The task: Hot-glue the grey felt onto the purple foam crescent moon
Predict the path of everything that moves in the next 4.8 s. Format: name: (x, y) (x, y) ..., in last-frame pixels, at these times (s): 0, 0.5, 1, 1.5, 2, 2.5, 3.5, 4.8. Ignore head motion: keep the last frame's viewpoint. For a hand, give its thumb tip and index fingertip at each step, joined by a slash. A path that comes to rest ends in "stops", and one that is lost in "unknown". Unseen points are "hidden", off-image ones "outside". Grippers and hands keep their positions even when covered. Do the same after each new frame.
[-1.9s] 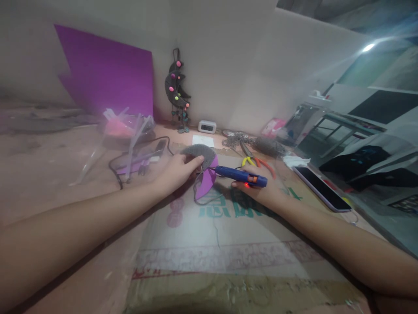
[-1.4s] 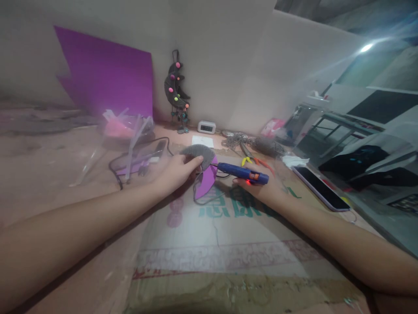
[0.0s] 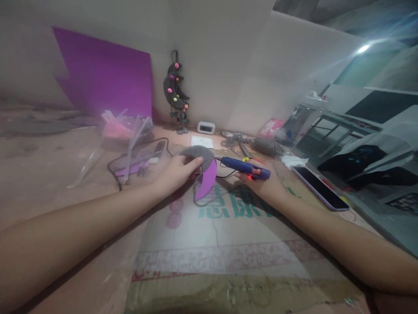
blue hot glue gun: (247, 168) (248, 167) (247, 170) (255, 145) (223, 133) (219, 134) stops
purple and grey crescent moon: (208, 167) (209, 168) (208, 166) (209, 166) (210, 166) (207, 163) (204, 160) (206, 168)
left hand: (204, 159)/(197, 172) (203, 159)/(197, 172) (201, 157)/(196, 170) (204, 159)/(198, 171) (206, 161)/(199, 174) (202, 157)/(198, 167) stops
right hand: (236, 173)/(246, 176) (237, 171)/(246, 174) (236, 175)/(239, 175) (247, 153)/(249, 149) (222, 140)/(223, 136) (228, 142)/(232, 141) (233, 177)/(227, 180) (241, 155)/(235, 146)

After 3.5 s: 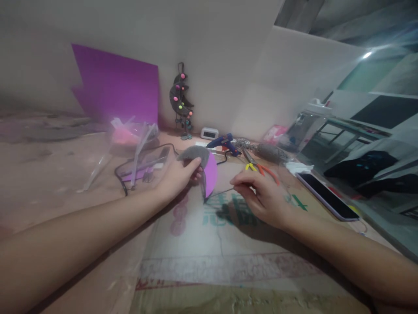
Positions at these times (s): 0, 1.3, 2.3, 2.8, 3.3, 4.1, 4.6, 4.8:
purple and grey crescent moon: (208, 167) (210, 175) (212, 181) (214, 183) (216, 186) (216, 182) (217, 185) (217, 186)
left hand: (203, 159)/(201, 169) (207, 164)/(202, 171) (209, 171)/(202, 181) (211, 174)/(204, 185) (213, 178)/(208, 187) (212, 172)/(205, 183) (214, 175)/(206, 186) (214, 177)/(208, 187)
right hand: (237, 185)/(232, 187) (244, 162)/(239, 153) (229, 175)/(229, 178) (230, 174)/(230, 177) (231, 174)/(231, 177) (232, 175)/(235, 182) (227, 179)/(230, 190) (226, 178)/(227, 187)

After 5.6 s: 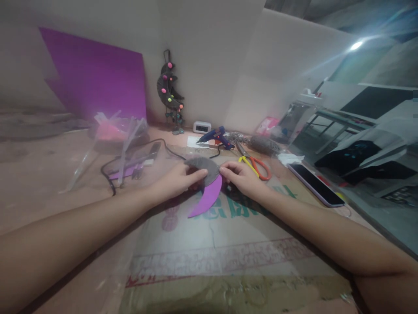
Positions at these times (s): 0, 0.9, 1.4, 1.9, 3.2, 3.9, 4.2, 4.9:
left hand: (208, 172)/(201, 182) (206, 166)/(197, 179) (205, 165)/(196, 179) (205, 164)/(195, 178) (208, 167)/(197, 180) (211, 180)/(208, 183) (210, 180)/(206, 184) (203, 166)/(199, 176)
right hand: (218, 169)/(221, 177) (218, 178)/(214, 154) (220, 170)/(219, 168) (223, 168)/(220, 175) (217, 174)/(220, 182) (217, 174)/(223, 183) (216, 175)/(218, 182) (220, 170)/(218, 175)

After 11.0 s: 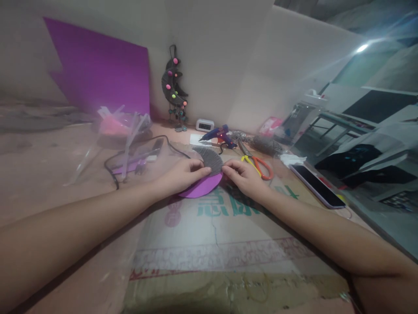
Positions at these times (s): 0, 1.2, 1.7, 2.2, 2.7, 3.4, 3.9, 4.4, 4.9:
purple and grey crescent moon: (213, 173) (212, 168) (213, 174) (213, 176) (212, 167) (223, 158) (217, 169) (213, 162) (213, 160)
left hand: (212, 170)/(202, 179) (211, 165)/(203, 175) (212, 171)/(201, 180) (212, 173)/(205, 181) (210, 164)/(200, 174) (207, 158)/(199, 163) (212, 177)/(218, 163) (209, 164)/(204, 178) (209, 161)/(205, 172)
right hand: (223, 168)/(222, 174) (220, 170)/(218, 170) (221, 172)/(223, 179) (221, 170)/(222, 177) (220, 171)/(221, 176) (235, 162)/(235, 162) (233, 173)/(230, 173) (222, 178)/(223, 172) (235, 155)/(230, 161)

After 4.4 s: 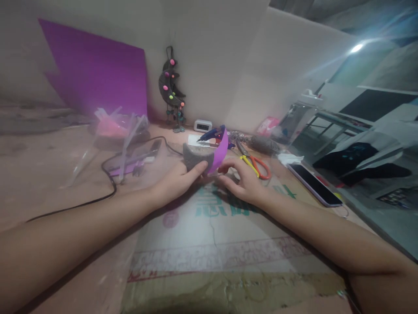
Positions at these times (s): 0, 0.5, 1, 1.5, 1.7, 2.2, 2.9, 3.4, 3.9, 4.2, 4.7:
right hand: (220, 178)/(220, 172) (232, 155)/(227, 161) (228, 160)/(229, 165) (229, 158)/(228, 161) (223, 166)/(220, 163) (225, 166)/(221, 164) (221, 182)/(211, 183) (231, 163)/(224, 157) (236, 160)/(231, 153) (233, 163)/(227, 157) (229, 156)/(228, 159)

